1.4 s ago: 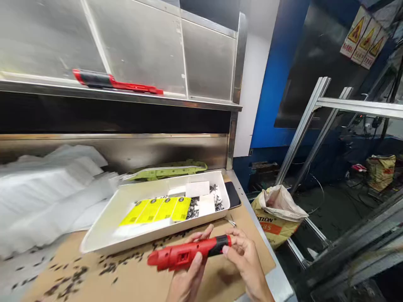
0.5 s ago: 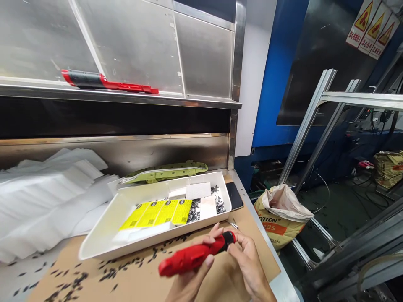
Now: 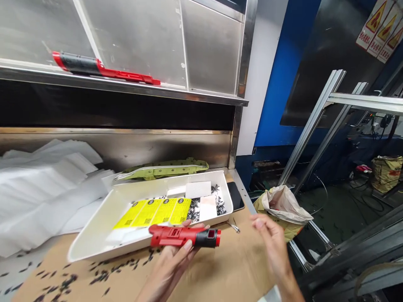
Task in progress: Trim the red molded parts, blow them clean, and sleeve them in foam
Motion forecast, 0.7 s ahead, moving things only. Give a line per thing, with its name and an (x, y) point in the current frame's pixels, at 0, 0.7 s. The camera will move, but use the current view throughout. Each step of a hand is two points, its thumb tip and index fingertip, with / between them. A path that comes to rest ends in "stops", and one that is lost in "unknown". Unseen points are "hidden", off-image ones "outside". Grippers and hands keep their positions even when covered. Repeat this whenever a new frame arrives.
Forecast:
red and black molded part: (186, 237) (160, 246)
small metal clippers: (234, 226) (225, 242)
left hand: (189, 237)/(193, 220) (153, 236)/(176, 224)
right hand: (259, 215)/(252, 218) (225, 232)/(228, 237)

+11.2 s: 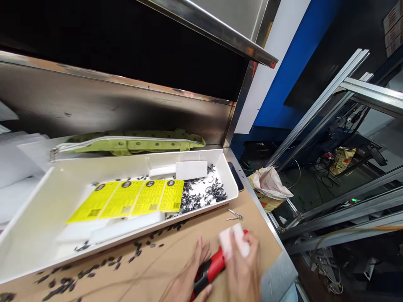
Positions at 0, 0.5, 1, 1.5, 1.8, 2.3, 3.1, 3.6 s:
red and black molded part: (217, 262) (224, 253) (224, 255) (212, 261) (214, 256) (225, 241) (217, 251) (212, 258)
pinkish white sponge pad: (234, 241) (215, 269) (217, 266) (223, 247) (231, 233) (211, 260) (236, 221) (223, 242)
left hand: (202, 283)/(197, 243) (201, 280)/(194, 240) (205, 278)/(189, 239) (204, 281)/(202, 239) (200, 277)/(195, 241) (200, 274)/(192, 238) unknown
right hand: (229, 258)/(230, 234) (221, 265)/(221, 239) (214, 271)/(213, 243) (218, 268)/(223, 236) (229, 247)/(239, 218) (227, 246)/(240, 220) (230, 238)/(243, 214) (223, 261)/(222, 231)

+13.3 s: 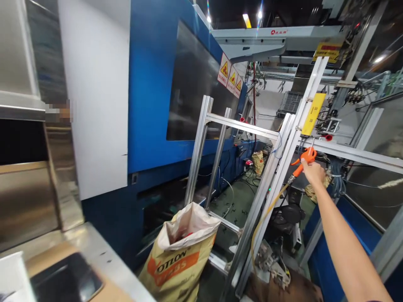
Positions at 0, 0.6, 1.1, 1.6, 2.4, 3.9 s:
red and black molded part: hidden (174, 227) (175, 227) (190, 228) (175, 232) (176, 212)
orange air blow gun: (307, 159) (267, 195) (214, 245) (221, 219) (214, 251) (305, 158)

